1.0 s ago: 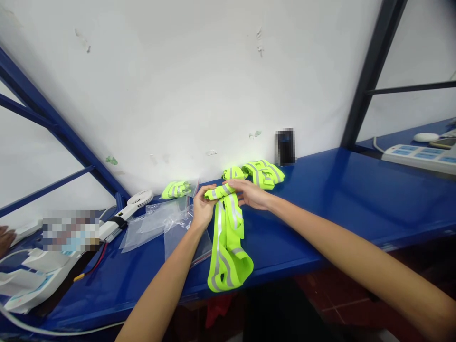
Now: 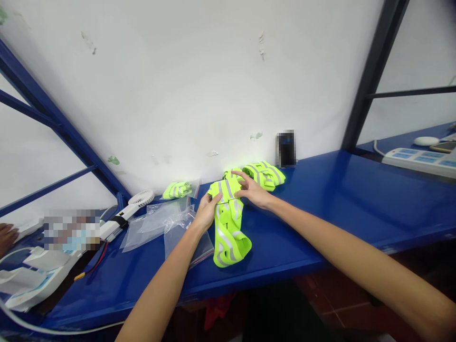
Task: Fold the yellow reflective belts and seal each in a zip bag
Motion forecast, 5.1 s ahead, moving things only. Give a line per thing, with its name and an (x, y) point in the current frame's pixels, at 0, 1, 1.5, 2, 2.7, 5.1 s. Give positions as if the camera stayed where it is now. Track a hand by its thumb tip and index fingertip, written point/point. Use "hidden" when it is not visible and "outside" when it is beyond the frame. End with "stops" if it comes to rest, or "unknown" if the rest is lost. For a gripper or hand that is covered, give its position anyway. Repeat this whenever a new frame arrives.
yellow reflective belt: (229, 219) (225, 219) (231, 212) (231, 208) (229, 213) (239, 182)
left hand: (223, 194)/(224, 187) (219, 188)/(220, 190) (238, 206)/(237, 200) (238, 208)/(238, 203) (232, 208)/(231, 197) (242, 212)/(233, 196)
right hand: (235, 196)/(230, 174) (226, 193)/(230, 182) (233, 183)/(237, 172) (234, 188)/(229, 173) (231, 197)/(226, 178) (248, 172)/(256, 161)

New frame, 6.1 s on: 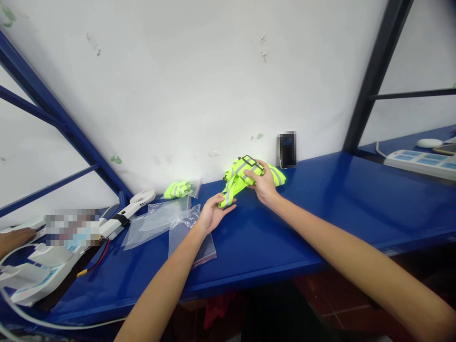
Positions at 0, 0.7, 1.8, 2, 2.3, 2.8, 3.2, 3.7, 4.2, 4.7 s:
yellow reflective belt: (239, 179) (238, 180) (228, 188) (227, 191) (234, 194) (231, 207) (230, 202) (234, 197) (233, 203) (230, 204)
left hand: (225, 198)/(223, 200) (233, 203)/(234, 190) (231, 199)/(229, 199) (233, 201)/(232, 199) (241, 210)/(238, 195) (232, 200)/(223, 187) (214, 192)/(220, 189) (222, 194)/(225, 200) (229, 198)/(228, 193) (220, 193)/(224, 195)
right hand: (246, 171)/(255, 161) (241, 178)/(250, 163) (234, 190)/(232, 176) (237, 194)/(226, 179) (241, 192)/(230, 177) (231, 194)/(232, 201) (232, 187)/(234, 196) (237, 182)/(237, 190) (233, 189)/(230, 194) (226, 198)/(224, 193)

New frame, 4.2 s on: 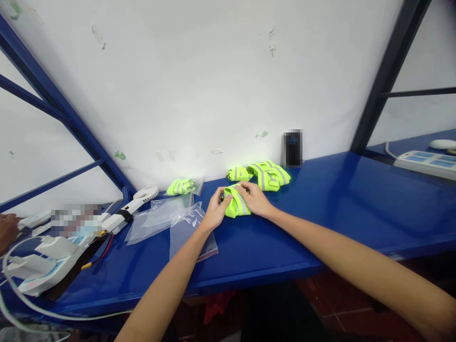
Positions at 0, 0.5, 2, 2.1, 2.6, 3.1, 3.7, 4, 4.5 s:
left hand: (232, 197)/(232, 192) (223, 191)/(227, 193) (223, 191)/(227, 187) (224, 192)/(228, 186) (230, 194)/(229, 186) (236, 195)/(237, 197) (234, 196)/(230, 192) (237, 198)/(230, 193) (232, 198)/(219, 189)
right hand: (236, 187)/(234, 193) (230, 197)/(227, 191) (233, 187)/(228, 182) (234, 184)/(229, 182) (237, 179)/(236, 179) (237, 182)/(233, 178) (229, 190)/(229, 184) (233, 187)/(228, 180) (232, 211)/(224, 186)

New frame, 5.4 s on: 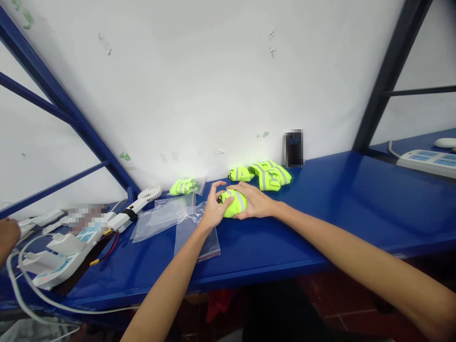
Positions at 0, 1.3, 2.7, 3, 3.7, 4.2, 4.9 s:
yellow reflective belt: (234, 202) (236, 197) (240, 197) (235, 192) (232, 196) (217, 198) (212, 201)
clear zip bag: (193, 233) (208, 195) (213, 197) (212, 193) (217, 196) (217, 199) (215, 201)
left hand: (235, 198)/(226, 185) (221, 191)/(222, 199) (241, 208)/(240, 186) (238, 204)/(234, 182) (247, 208)/(246, 187) (246, 211)/(248, 190) (242, 204)/(244, 187)
right hand: (236, 219)/(227, 189) (237, 210)/(234, 186) (240, 190)/(233, 189) (239, 188)/(241, 180) (235, 196)/(235, 193) (242, 202)/(235, 202) (239, 206)/(227, 200)

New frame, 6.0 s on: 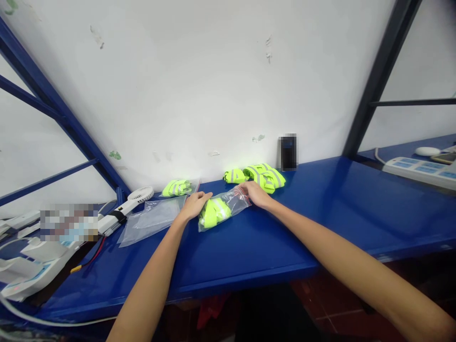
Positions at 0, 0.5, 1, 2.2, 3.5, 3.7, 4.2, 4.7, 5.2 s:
yellow reflective belt: (215, 213) (229, 236) (228, 235) (225, 234) (225, 235) (225, 235) (226, 236) stops
clear zip bag: (222, 209) (229, 230) (228, 231) (225, 230) (224, 232) (225, 232) (226, 234) (227, 231) (228, 235)
left hand: (211, 195)/(209, 203) (222, 212)/(217, 216) (225, 201)/(223, 207) (225, 199)/(226, 201) (228, 204)/(228, 204) (228, 203)/(228, 204) (228, 204)/(226, 206) (226, 202)/(224, 206) (226, 201)/(230, 199)
right hand: (241, 185)/(235, 195) (233, 197)/(236, 200) (232, 201)/(228, 198) (231, 199)/(229, 202) (230, 203)/(228, 203) (230, 202)/(228, 203) (232, 204)/(232, 207) (245, 207)/(251, 212) (242, 206)/(247, 217)

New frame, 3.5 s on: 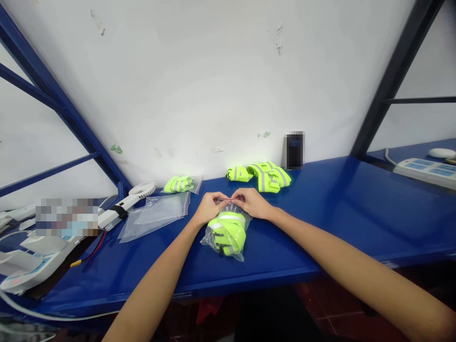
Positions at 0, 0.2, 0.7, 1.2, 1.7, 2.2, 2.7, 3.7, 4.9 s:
yellow reflective belt: (227, 234) (228, 233) (228, 235) (228, 235) (230, 238) (189, 164) (199, 180) stops
clear zip bag: (227, 231) (227, 230) (228, 232) (229, 230) (230, 234) (195, 166) (204, 180) stops
yellow reflective belt: (240, 174) (240, 174) (240, 174) (240, 174) (240, 174) (237, 174) (234, 174) (233, 202) (238, 228)
left hand: (231, 201)/(230, 201) (231, 200)/(230, 202) (231, 201)/(229, 204) (228, 200)/(227, 204) (229, 199)/(233, 196) (224, 197)/(229, 201) (219, 199)/(222, 193) (226, 211)/(229, 191) (219, 189)/(222, 189)
right hand: (233, 201)/(231, 201) (233, 200)/(231, 201) (235, 203)/(235, 205) (249, 206)/(255, 210) (247, 205)/(251, 216) (217, 158)/(214, 164) (236, 176)/(232, 170) (242, 209)/(229, 192) (239, 204)/(234, 176)

